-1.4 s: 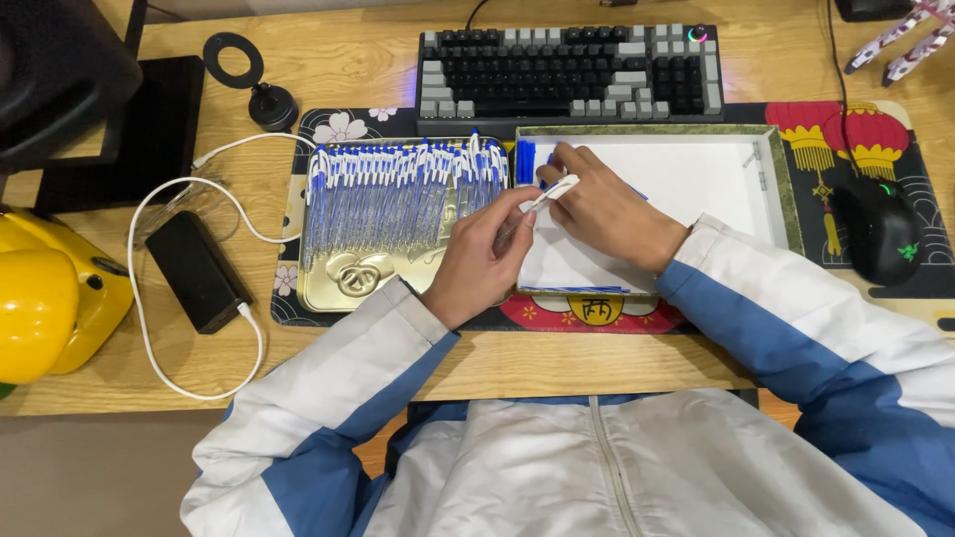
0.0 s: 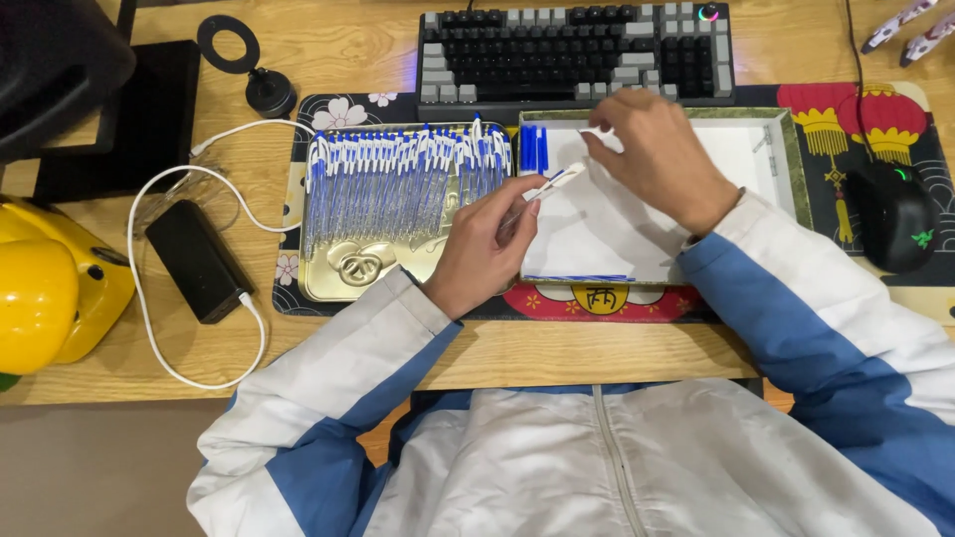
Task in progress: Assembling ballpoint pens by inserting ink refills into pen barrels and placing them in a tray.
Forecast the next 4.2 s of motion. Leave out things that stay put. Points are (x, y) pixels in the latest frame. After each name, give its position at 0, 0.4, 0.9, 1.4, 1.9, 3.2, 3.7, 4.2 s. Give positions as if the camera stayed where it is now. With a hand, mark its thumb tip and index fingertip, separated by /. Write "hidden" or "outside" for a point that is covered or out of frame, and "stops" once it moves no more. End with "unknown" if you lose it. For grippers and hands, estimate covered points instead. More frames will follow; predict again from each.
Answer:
clear pen barrel with white clip: (543, 189) (538, 195) (540, 195) (557, 203) (565, 224) (558, 223) (561, 223) (581, 220)
blue ink refill: (597, 131) (601, 184) (565, 278) (575, 279) stops
small metal spring: hidden hidden hidden hidden (582, 223) (673, 178) (739, 151) (741, 152)
left hand: (536, 210)/(547, 184) (531, 210)/(548, 186) (534, 211)/(550, 187) (542, 216)/(565, 194) (536, 230)/(567, 222) (527, 233)/(563, 219) (527, 235)/(564, 220) (525, 236)/(572, 215)
right hand: (585, 135)/(595, 127) (622, 188)/(629, 186) (569, 273)/(562, 274) (596, 238)/(586, 217) (588, 233)/(577, 217) (683, 183)/(685, 180) (746, 152)/(753, 150) (605, 246)/(589, 215)

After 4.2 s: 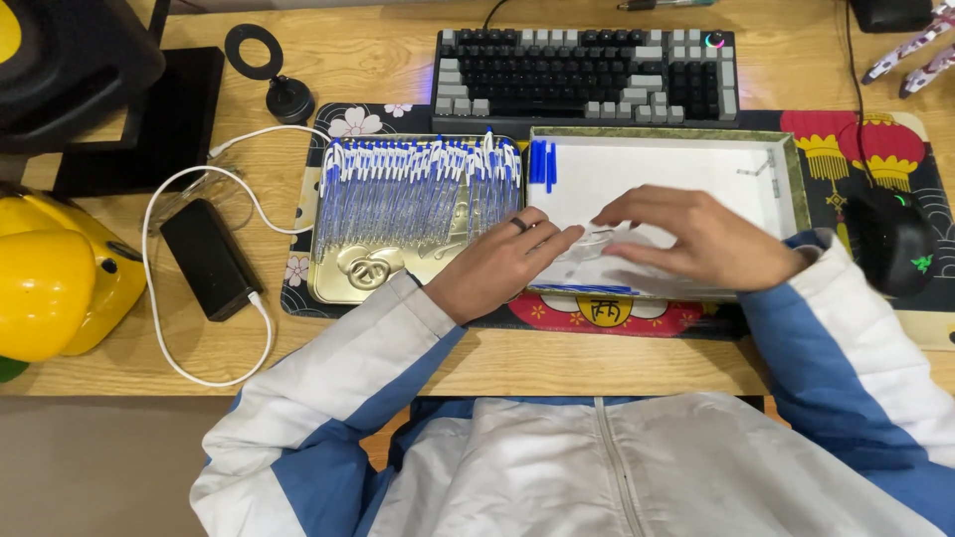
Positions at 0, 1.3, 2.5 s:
left hand: (533, 246)/(579, 227) (549, 234)/(571, 202) (445, 204)/(450, 163)
right hand: (612, 257)/(597, 226) (702, 249)/(695, 233) (694, 227)/(684, 212)

